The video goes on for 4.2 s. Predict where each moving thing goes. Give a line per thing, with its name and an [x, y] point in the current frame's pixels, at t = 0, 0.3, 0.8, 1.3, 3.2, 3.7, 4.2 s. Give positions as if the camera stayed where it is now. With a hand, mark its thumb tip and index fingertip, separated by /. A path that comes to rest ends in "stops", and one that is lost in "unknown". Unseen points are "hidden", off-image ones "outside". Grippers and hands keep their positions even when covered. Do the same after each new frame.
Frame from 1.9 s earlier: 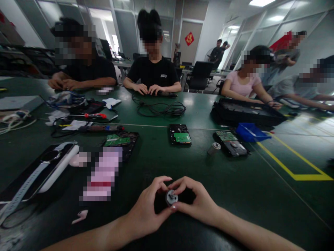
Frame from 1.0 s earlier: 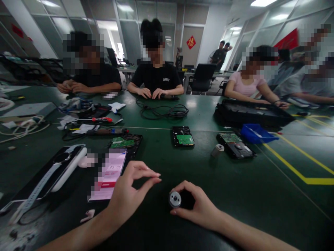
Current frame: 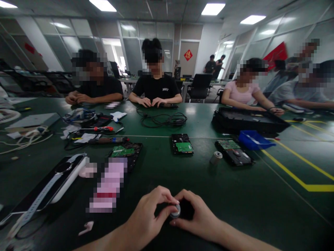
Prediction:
left hand: [173, 206]/[174, 202] [171, 210]/[177, 202] [173, 218]/[172, 201] [174, 219]/[172, 201] [175, 218]/[175, 200] [176, 219]/[179, 207] [176, 205]/[179, 207]
right hand: [173, 227]/[174, 206] [173, 226]/[174, 204] [186, 216]/[180, 203] [175, 208]/[180, 211] [225, 206]/[193, 244] unknown

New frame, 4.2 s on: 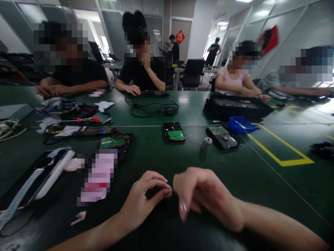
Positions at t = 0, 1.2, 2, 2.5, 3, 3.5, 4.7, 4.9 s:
left hand: [167, 189]/[170, 190] [161, 190]/[165, 189] [166, 199]/[171, 189] [167, 201]/[164, 177] [169, 202]/[166, 179] [169, 196]/[164, 171] [161, 200]/[168, 183] [164, 193]/[168, 182]
right hand: [195, 187]/[178, 197] [167, 206]/[162, 187] [170, 204]/[164, 182] [171, 197]/[162, 189] [172, 186]/[169, 185] [197, 183]/[194, 178] [165, 198]/[167, 182] [165, 197]/[166, 183]

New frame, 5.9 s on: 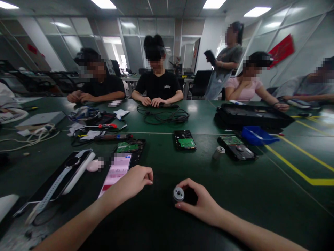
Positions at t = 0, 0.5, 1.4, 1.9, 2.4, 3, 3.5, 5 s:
left hand: [150, 181]/[153, 183] [155, 179]/[156, 180] [181, 208]/[179, 185] [181, 207]/[179, 187] [180, 206]/[178, 187] stops
right hand: [177, 207]/[177, 191] [178, 207]/[178, 191] [187, 206]/[179, 186] [184, 194]/[177, 192] [186, 194]/[179, 192] [178, 193]/[175, 194] [175, 194]/[175, 191] [211, 184]/[208, 181]

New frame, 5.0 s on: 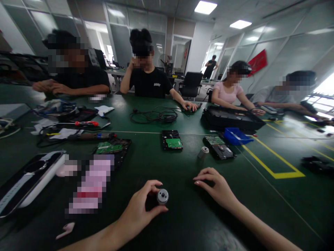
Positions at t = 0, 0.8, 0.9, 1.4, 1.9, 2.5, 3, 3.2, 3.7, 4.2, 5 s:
left hand: [164, 208]/[162, 186] [165, 208]/[162, 185] [164, 209]/[161, 184] [164, 194]/[163, 185] [155, 179]/[156, 177] [132, 183]/[143, 174] [150, 181]/[156, 179] [161, 193]/[169, 191] [163, 202]/[168, 179] [163, 206]/[162, 181] [165, 206]/[161, 181]
right hand: [195, 182]/[192, 180] [166, 194]/[169, 195] [168, 198]/[169, 191] [164, 208]/[161, 193] [163, 208]/[162, 194] [163, 209]/[161, 193] [162, 209]/[161, 193] [162, 210]/[162, 192] [162, 209]/[162, 193] [173, 208]/[160, 191] [161, 196]/[159, 196]

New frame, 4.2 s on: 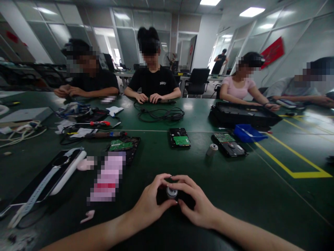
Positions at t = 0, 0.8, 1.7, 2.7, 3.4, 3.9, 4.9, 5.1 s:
left hand: [173, 200]/[171, 177] [175, 201]/[171, 177] [174, 201]/[171, 177] [173, 201]/[172, 180] [174, 200]/[172, 180] [170, 199]/[172, 179] [170, 188]/[172, 183] [162, 174]/[163, 174]
right hand: [183, 203]/[170, 186] [171, 191]/[169, 190] [204, 183]/[202, 179] [169, 190]/[167, 189] [170, 189]/[169, 188] [174, 196]/[174, 189] [171, 200]/[172, 187] [172, 201]/[172, 187]

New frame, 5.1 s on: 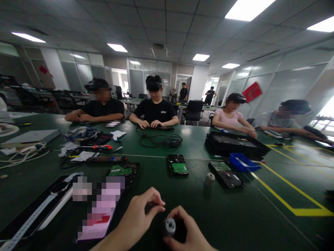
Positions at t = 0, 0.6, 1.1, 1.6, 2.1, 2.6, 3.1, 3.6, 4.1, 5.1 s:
left hand: [161, 206]/[162, 205] [143, 217]/[152, 217] [150, 210]/[155, 212] [160, 227]/[171, 232] [165, 226]/[171, 230] [169, 222]/[171, 231] [170, 228]/[169, 237] [170, 230]/[167, 240] [170, 229]/[167, 228] [173, 228]/[171, 225]
right hand: [169, 242]/[169, 222] [169, 241]/[169, 223] [166, 243]/[169, 224] [165, 242]/[169, 226] [165, 241]/[169, 225] [167, 243]/[171, 227] [168, 244]/[171, 229] stops

